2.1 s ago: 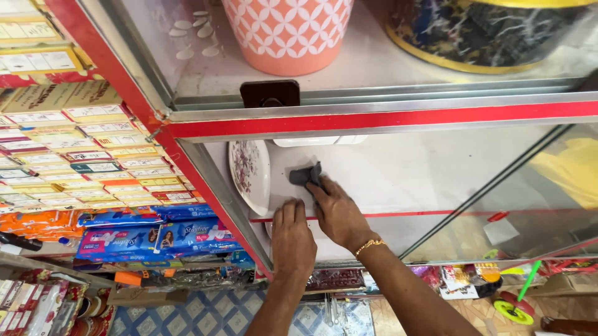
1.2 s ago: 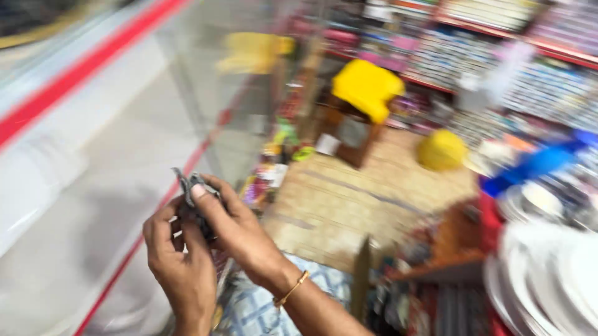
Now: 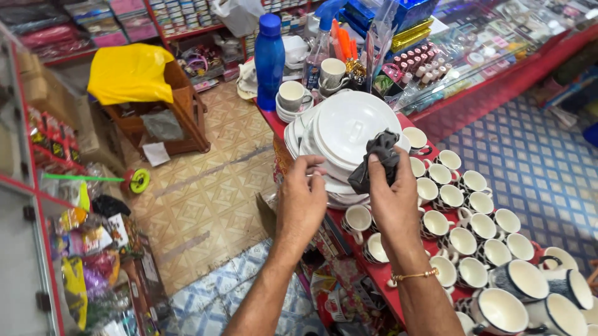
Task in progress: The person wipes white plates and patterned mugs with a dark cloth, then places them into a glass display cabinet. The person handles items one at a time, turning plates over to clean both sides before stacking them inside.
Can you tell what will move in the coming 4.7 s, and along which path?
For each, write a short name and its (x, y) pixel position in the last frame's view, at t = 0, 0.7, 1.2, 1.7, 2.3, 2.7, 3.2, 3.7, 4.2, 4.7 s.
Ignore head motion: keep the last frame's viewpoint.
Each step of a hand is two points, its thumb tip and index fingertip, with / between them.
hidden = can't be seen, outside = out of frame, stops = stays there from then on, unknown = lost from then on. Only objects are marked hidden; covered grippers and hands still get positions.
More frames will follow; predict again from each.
dark grey cloth: (378, 161) (414, 147) (410, 149) (365, 142) (417, 175) (398, 174) (413, 169) (507, 163) (551, 161) (413, 136)
square white plate with red flowers: hidden hidden hidden hidden hidden (361, 175) (386, 174) (457, 155) (507, 105) (341, 110)
stack of white plates with round lid on top: (353, 135) (357, 148) (349, 146) (341, 139) (351, 147) (349, 142) (350, 138) (351, 143) (352, 142) (324, 179)
left hand: (317, 174)/(321, 161) (322, 173)/(305, 148) (318, 170)/(303, 156) (301, 156)/(294, 149) (304, 158)/(299, 151) (302, 156)/(299, 151) (303, 155)/(299, 149) (304, 160)/(300, 154) (302, 158)/(297, 151) (307, 155)/(295, 147)
right hand: (372, 159)/(375, 148) (388, 149)/(411, 151) (380, 156)/(399, 150) (371, 161)/(380, 139) (421, 167)/(423, 172) (387, 173)/(398, 187) (412, 170)/(418, 173) (503, 168)/(521, 159) (539, 157)/(575, 143) (410, 135)/(410, 120)

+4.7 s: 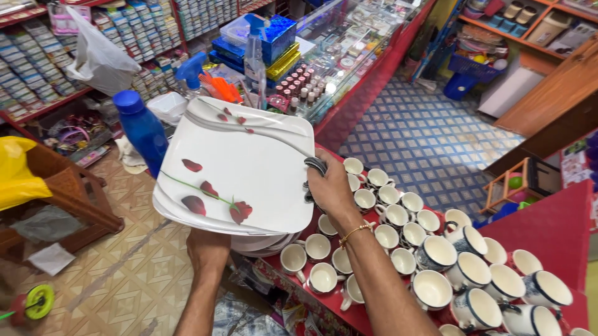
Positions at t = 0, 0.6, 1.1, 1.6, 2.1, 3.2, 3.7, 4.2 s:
dark grey cloth: (315, 168) (319, 171) (271, 150) (7, 306) outside outside outside outside
square white plate with red flowers: (237, 168) (247, 173) (188, 218) (132, 262) (60, 299) outside outside outside
stack of white plates with round lid on top: (250, 238) (272, 185) stops
left hand: (225, 218)/(210, 213) (174, 222)/(183, 211) (152, 261)/(153, 239) outside/(74, 300) outside/(9, 330) outside outside outside
right hand: (312, 169)/(308, 153) (313, 170)/(310, 156) (232, 165)/(247, 135) (79, 333)/(27, 301) outside outside outside outside

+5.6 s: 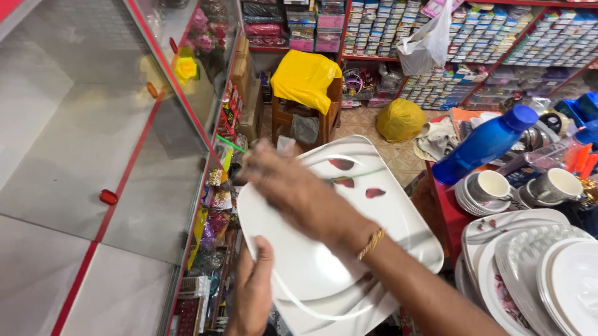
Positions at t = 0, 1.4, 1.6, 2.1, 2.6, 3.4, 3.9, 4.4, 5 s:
dark grey cloth: (241, 173) hidden (355, 129) (353, 136) (296, 178) (393, 172) (330, 159) (268, 197) (309, 155)
square white plate with red flowers: (332, 238) (318, 220) (306, 204) (314, 214) (305, 206) (292, 178) (300, 206) (292, 199) (306, 200)
left hand: (263, 238)/(277, 225) (253, 212)/(255, 195) (256, 223)/(243, 204) (248, 215)/(252, 207) (224, 204)/(240, 195) (233, 198)/(232, 185) (241, 199)/(251, 193) (236, 202)/(254, 192) (264, 202)/(280, 210)
right hand: (277, 177)/(253, 154) (327, 155)/(328, 146) (353, 136)/(355, 122) (311, 151)/(309, 114) (293, 216)/(276, 175) (353, 181)/(344, 153) (368, 122)/(361, 107) (278, 221)/(266, 183) (308, 142)/(307, 113)

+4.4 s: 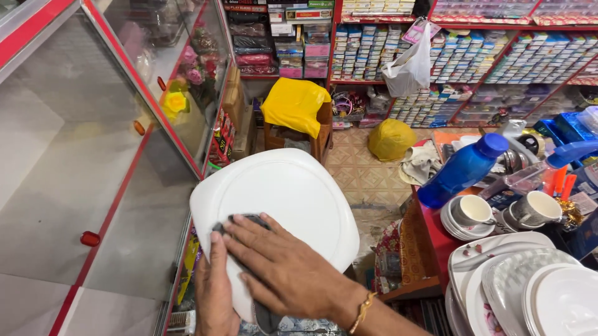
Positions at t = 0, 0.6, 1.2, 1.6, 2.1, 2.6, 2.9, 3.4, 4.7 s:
dark grey cloth: (245, 233) (287, 188) (231, 233) (291, 192) (336, 152) (307, 146) (267, 185) (314, 151) (280, 200)
square white plate with red flowers: (276, 229) (289, 230) (291, 234) (294, 239) (296, 221) (283, 224) (277, 223) (279, 224) (285, 237)
left hand: (216, 236)/(237, 223) (245, 235)/(263, 241) (256, 240)/(262, 239) (274, 239)/(274, 243) (279, 255)/(280, 223) (273, 244)/(270, 219) (264, 246)/(258, 220) (267, 262)/(273, 245) (270, 262)/(274, 255)
right hand: (255, 258)/(242, 218) (284, 175)/(283, 146) (237, 180)/(234, 173) (288, 150)/(295, 167) (337, 116)/(337, 149) (303, 128)/(291, 126) (276, 159)/(265, 153) (311, 134)/(313, 167) (273, 178)/(279, 181)

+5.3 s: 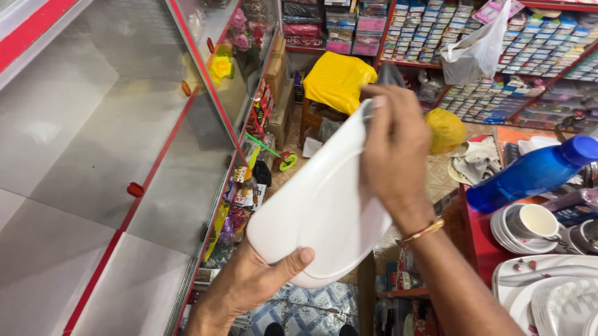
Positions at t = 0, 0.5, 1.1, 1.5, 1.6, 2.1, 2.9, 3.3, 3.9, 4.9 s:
dark grey cloth: (376, 107) (269, 179) (296, 225) (402, 222) (407, 197) (249, 271) (272, 259) (210, 266) (368, 193) (370, 206)
square white plate with red flowers: (322, 205) (293, 212) (263, 200) (299, 267) (309, 270) (298, 273) (278, 301) (274, 322) (278, 299) (330, 283)
left hand: (312, 251)/(313, 211) (250, 232)/(243, 196) (230, 213)/(226, 196) (247, 257)/(227, 238) (243, 268)/(238, 265) (193, 301)/(221, 269) (180, 327)/(201, 295) outside/(193, 296) (186, 323)/(197, 279) (278, 269)/(272, 248)
right hand: (377, 100)/(366, 104) (279, 201)/(269, 157) (313, 277)/(288, 229) (379, 236)/(364, 217) (385, 210)/(381, 185) (282, 295)/(254, 240) (235, 314)/(245, 251) (243, 272)/(217, 218) (348, 212)/(347, 206) (365, 222)/(354, 201)

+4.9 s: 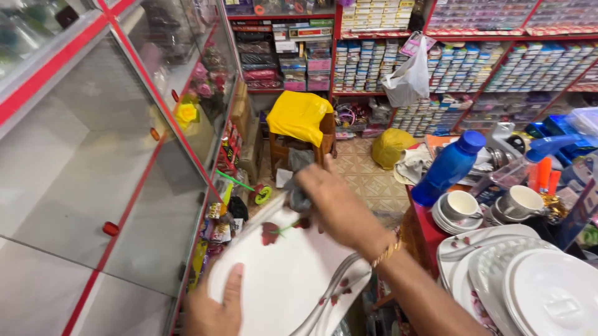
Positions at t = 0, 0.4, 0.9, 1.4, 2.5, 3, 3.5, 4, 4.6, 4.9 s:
dark grey cloth: (298, 196) (295, 170) (176, 250) (273, 167) (280, 172) (188, 227) (237, 254) (261, 216) (293, 166) (273, 183)
square white plate with red flowers: (285, 275) (276, 264) (275, 243) (266, 257) (255, 267) (257, 240) (211, 232) (233, 214) (264, 214) (258, 222)
left hand: (236, 270)/(231, 254) (217, 267)/(213, 247) (180, 262)/(195, 241) (199, 269)/(205, 254) (190, 253)/(201, 250) (180, 252)/(185, 238) (146, 251)/(156, 234) (166, 241)/(166, 230) (222, 241)/(217, 230) (231, 242)/(235, 230)
right hand: (297, 210)/(284, 194) (278, 196)/(276, 155) (213, 259)/(184, 221) (272, 185)/(267, 158) (263, 179)/(270, 174) (230, 274)/(210, 250) (270, 298)/(243, 271) (305, 233)/(297, 213) (302, 204)/(300, 166) (303, 181)/(303, 153)

